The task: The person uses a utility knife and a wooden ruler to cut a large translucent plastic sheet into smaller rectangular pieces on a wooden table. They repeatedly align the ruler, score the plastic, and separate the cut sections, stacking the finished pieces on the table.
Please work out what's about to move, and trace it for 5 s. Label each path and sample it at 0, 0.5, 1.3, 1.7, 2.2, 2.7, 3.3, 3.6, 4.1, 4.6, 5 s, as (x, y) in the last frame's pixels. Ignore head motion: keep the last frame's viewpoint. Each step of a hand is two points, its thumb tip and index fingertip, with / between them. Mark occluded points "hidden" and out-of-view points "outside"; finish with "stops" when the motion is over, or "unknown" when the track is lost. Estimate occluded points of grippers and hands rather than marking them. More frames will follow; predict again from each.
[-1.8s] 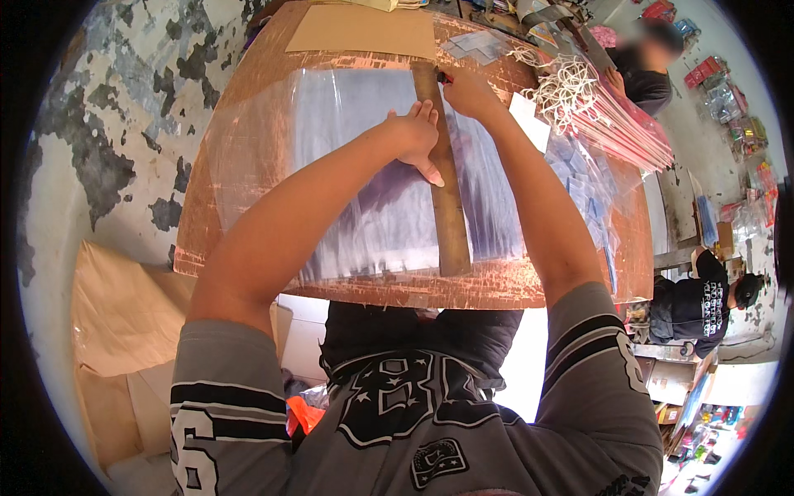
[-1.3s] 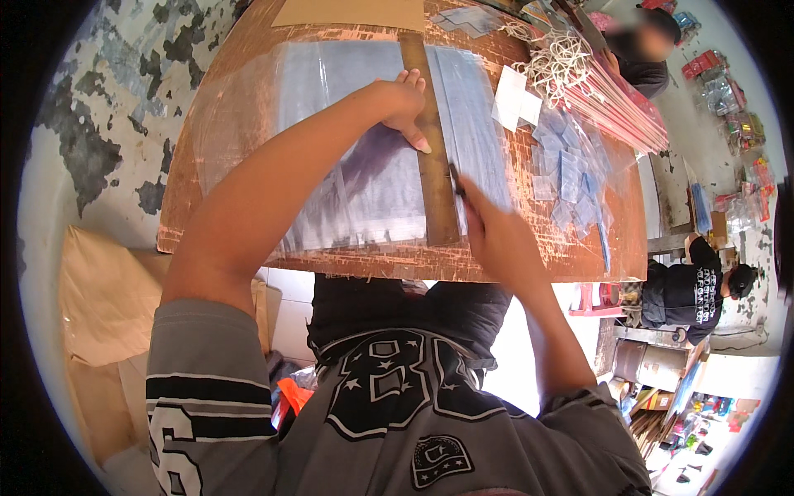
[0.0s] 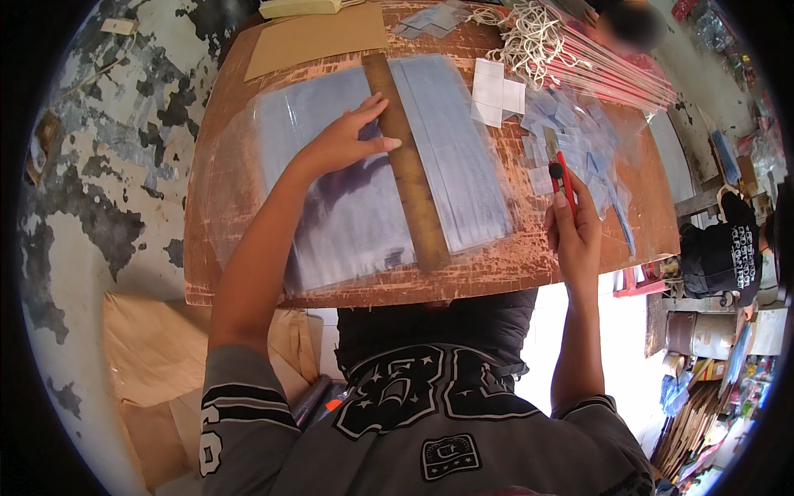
right hand: (560, 197)/(560, 171) (563, 202)/(566, 181) stops

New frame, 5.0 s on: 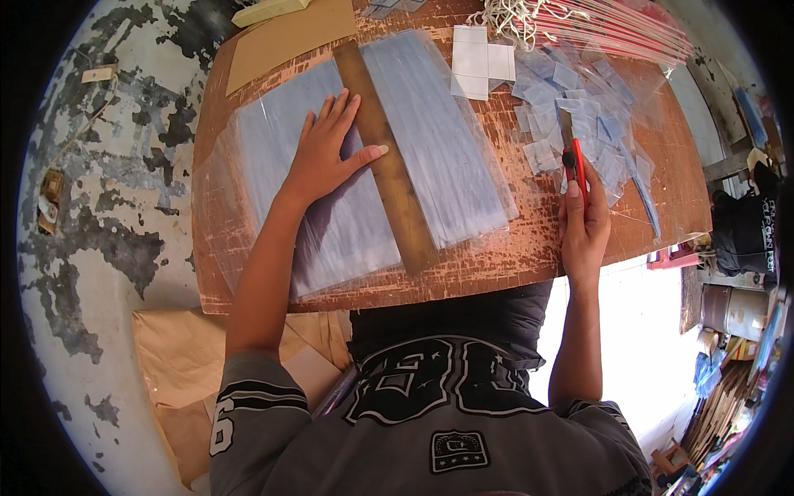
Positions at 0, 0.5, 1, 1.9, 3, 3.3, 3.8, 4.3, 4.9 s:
red utility knife: (573, 161) (574, 162) (574, 162) (573, 162) (576, 162) (576, 162) (588, 166) (602, 154) (406, 66)
right hand: (574, 184)/(577, 157) (575, 186)/(577, 160) (574, 184)/(578, 158) (574, 185)/(578, 157) (575, 186)/(580, 158) (575, 186)/(582, 158) (577, 187)/(597, 156) (583, 170)/(605, 137) (411, 76)/(400, 52)

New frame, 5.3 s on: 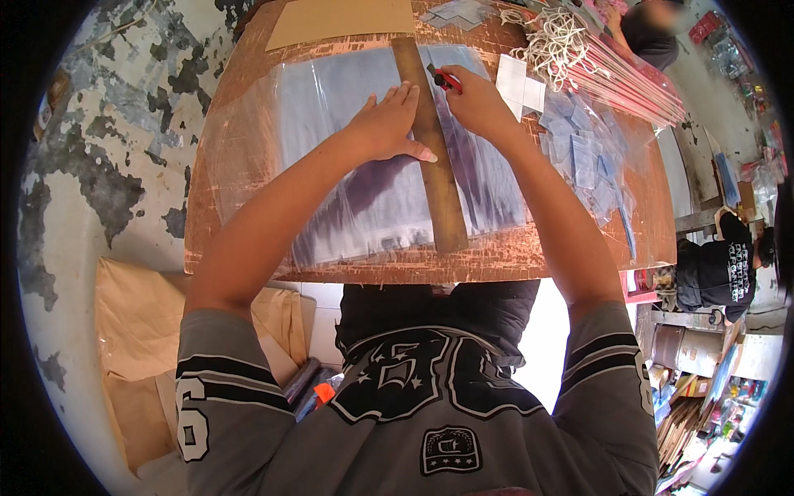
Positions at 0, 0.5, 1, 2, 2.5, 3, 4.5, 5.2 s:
red utility knife: (445, 81) (438, 85) (447, 114) (488, 108) (429, 53) (441, 94) (428, 53) (464, 200)
right hand: (450, 91)/(443, 71) (444, 95)/(439, 85) (461, 125)/(449, 105) (493, 117)/(485, 92) (433, 59)/(426, 52) (450, 106)/(443, 90) (435, 59)/(427, 51) (480, 221)/(471, 186)

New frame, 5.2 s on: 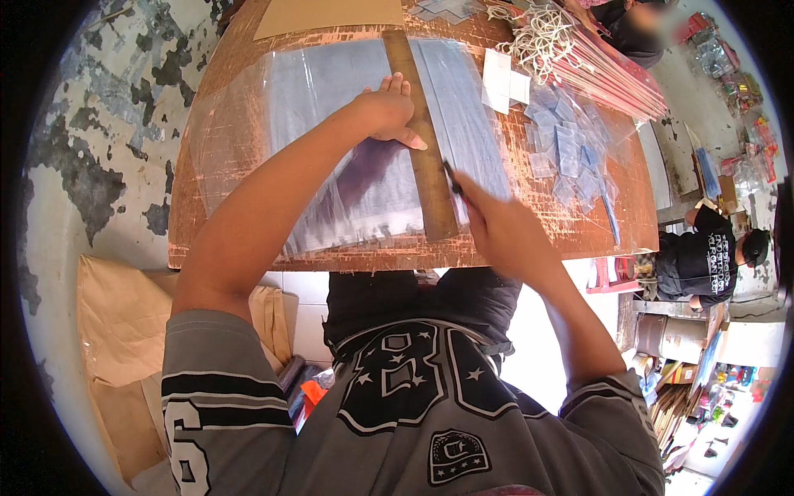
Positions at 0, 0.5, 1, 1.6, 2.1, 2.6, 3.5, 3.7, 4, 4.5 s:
red utility knife: (455, 186) (502, 126) (419, 42) (433, 88) (493, 263) (452, 57) (433, 88) (445, 138) (478, 251) (449, 49)
right hand: (472, 207)/(462, 173) (511, 140)/(499, 110) (425, 49)/(421, 41) (444, 96)/(435, 81) (512, 282)/(499, 243) (455, 65)/(449, 46) (443, 94)/(434, 79) (460, 157)/(450, 130) (498, 276)/(485, 239) (452, 57)/(445, 42)

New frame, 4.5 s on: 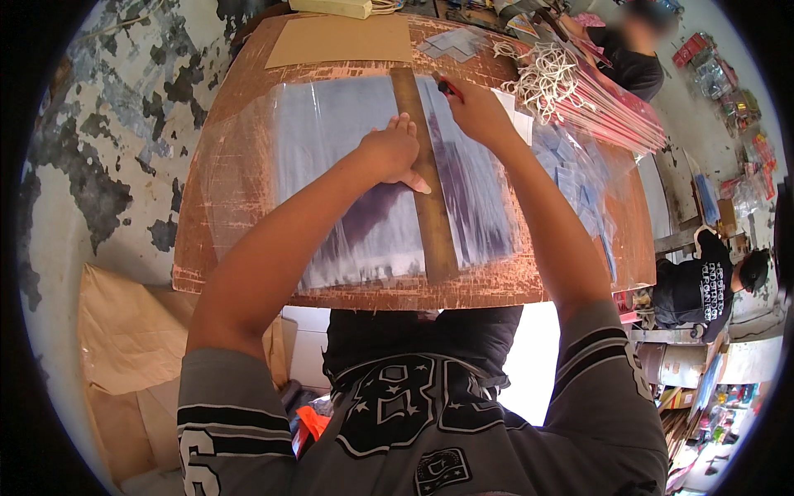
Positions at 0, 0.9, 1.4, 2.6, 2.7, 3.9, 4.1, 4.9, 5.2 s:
red utility knife: (448, 89) (433, 127) (421, 77) (420, 82) (421, 82) (581, 166) (577, 171) (581, 180) (581, 180)
left hand: (421, 196)/(406, 123) (423, 197)/(405, 125) (422, 198)/(405, 125) (423, 196)/(406, 124) (423, 196)/(406, 124) (414, 192)/(400, 121) (421, 199)/(415, 141) (454, 235)/(440, 184) (454, 234)/(442, 183)
right hand: (451, 98)/(444, 82) (444, 126)/(435, 117) (432, 85)/(425, 79) (428, 90)/(420, 80) (429, 92)/(420, 81) (571, 184)/(588, 160) (569, 183)/(586, 162) (478, 171)/(490, 172) (483, 160)/(493, 168)

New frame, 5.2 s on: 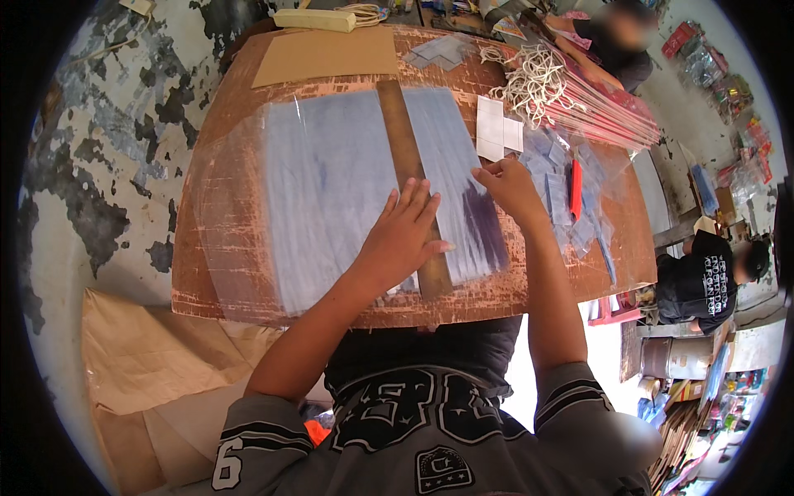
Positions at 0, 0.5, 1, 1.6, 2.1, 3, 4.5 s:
wooden ruler: (413, 186) (413, 186) (413, 186) (413, 186) (413, 186) (414, 182) (538, 158)
narrow stack of translucent plastic strips: (458, 185) (461, 179) (505, 179) (523, 193) stops
left hand: (449, 247)/(435, 196) (449, 247)/(434, 190) (448, 240)/(434, 186) (228, 231)/(205, 221) (217, 257)/(189, 250) (220, 253)/(190, 253) (262, 220)/(248, 217)
right hand: (476, 170)/(487, 177) (476, 167)/(479, 168) (522, 173)/(526, 177) (544, 193)/(544, 200) (542, 191)/(550, 185) (417, 261)/(447, 218) (560, 250)/(551, 264)

